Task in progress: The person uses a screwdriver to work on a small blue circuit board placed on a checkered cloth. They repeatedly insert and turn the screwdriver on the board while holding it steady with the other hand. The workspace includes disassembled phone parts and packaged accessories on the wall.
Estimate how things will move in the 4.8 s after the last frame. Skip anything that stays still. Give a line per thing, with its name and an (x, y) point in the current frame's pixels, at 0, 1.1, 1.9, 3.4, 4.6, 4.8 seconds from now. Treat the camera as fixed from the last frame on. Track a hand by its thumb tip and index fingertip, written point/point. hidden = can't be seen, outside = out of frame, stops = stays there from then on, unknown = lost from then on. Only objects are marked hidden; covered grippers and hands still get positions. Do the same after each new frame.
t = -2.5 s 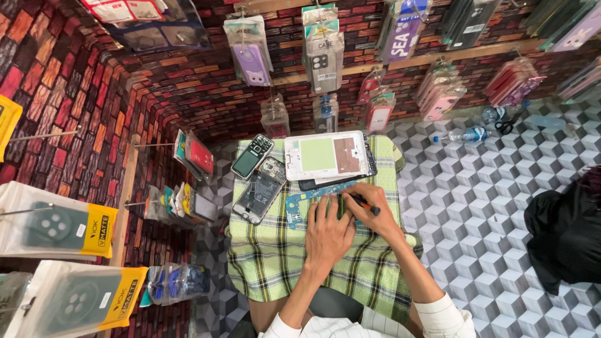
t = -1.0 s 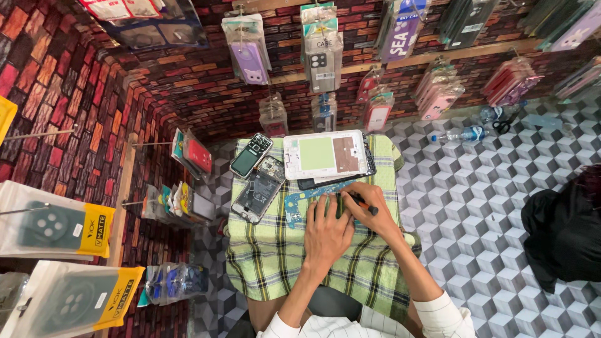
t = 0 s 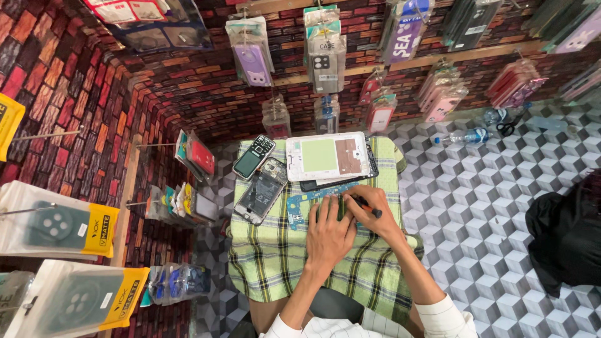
small black and orange screwdriver: (363, 204) (355, 205) (354, 206) (351, 205) (341, 208) (341, 207)
left hand: (352, 220)/(347, 202) (320, 205)/(313, 195) (320, 206)/(314, 197) (320, 206)/(314, 196) (301, 203)/(304, 193) (301, 204)/(304, 193)
right hand: (346, 197)/(347, 196) (340, 201)/(340, 194) (340, 202)/(340, 196) (335, 199)/(335, 194) (330, 210)/(326, 198) (330, 208)/(325, 200)

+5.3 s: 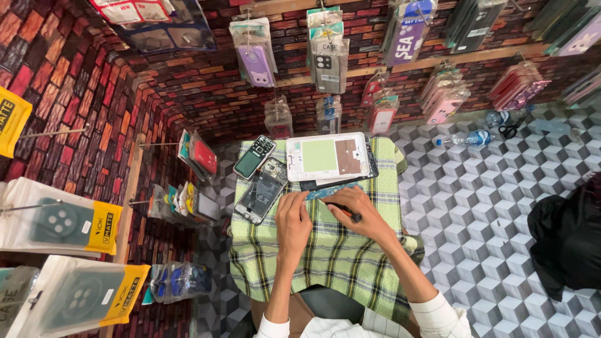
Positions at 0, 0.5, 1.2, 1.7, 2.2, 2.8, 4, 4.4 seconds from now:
small black and orange screwdriver: (342, 207) (344, 205) (348, 203) (348, 204) (348, 205) (351, 209) (348, 212) (346, 220)
blue circuit board: (326, 192) (326, 192) (325, 191) (326, 191) (326, 192) (330, 193) (334, 203) (334, 204)
right hand: (330, 207)/(325, 199) (332, 203)/(328, 197) (336, 202)/(332, 195) (335, 201)/(330, 195) (336, 202)/(330, 197) (339, 207)/(336, 198) (337, 215)/(333, 208) (337, 223)/(331, 213)

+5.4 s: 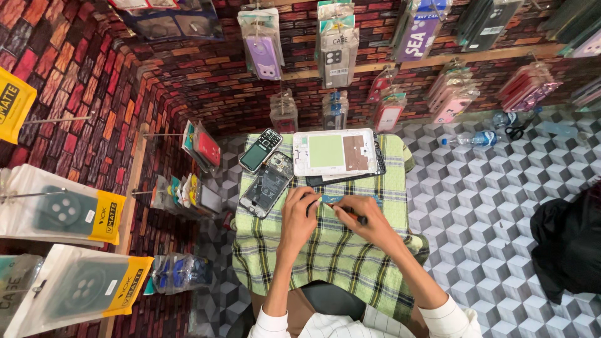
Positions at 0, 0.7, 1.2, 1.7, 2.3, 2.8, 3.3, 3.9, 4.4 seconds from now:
small black and orange screwdriver: (348, 211) (340, 227) (330, 225) (328, 230) (339, 217) (333, 226) (329, 228) (349, 198) (352, 211)
right hand: (336, 210)/(336, 207) (330, 226)/(329, 217) (330, 231)/(323, 212) (325, 229)/(321, 209) (329, 210)/(327, 203) (325, 217)/(329, 214) (321, 217)/(325, 214) (336, 195)/(343, 207) (339, 202)/(336, 203)

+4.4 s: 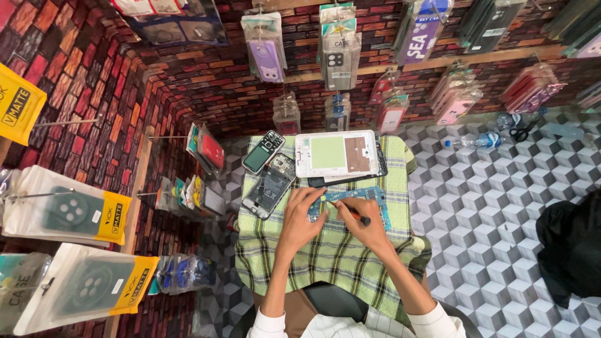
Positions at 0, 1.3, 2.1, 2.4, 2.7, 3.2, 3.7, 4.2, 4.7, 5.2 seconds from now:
small black and orange screwdriver: (352, 212) (381, 202) (359, 218) (358, 217) (357, 219) (354, 218) (350, 217) (355, 219) (357, 217) (356, 213)
left hand: (325, 212)/(323, 189) (324, 211)/(325, 201) (320, 212)/(324, 198) (323, 209)/(322, 196) (323, 208)/(322, 199) (323, 208)/(323, 200) (318, 205)/(321, 194) (317, 205)/(321, 194) (328, 208)/(326, 198) (326, 208)/(325, 201)
right hand: (340, 203)/(336, 204) (366, 190)/(371, 177) (341, 211)/(345, 209) (342, 212)/(344, 212) (341, 215)/(343, 214) (338, 216)/(341, 213) (335, 215)/(338, 210) (341, 214)/(342, 209) (343, 210)/(347, 210) (343, 207)/(345, 211)

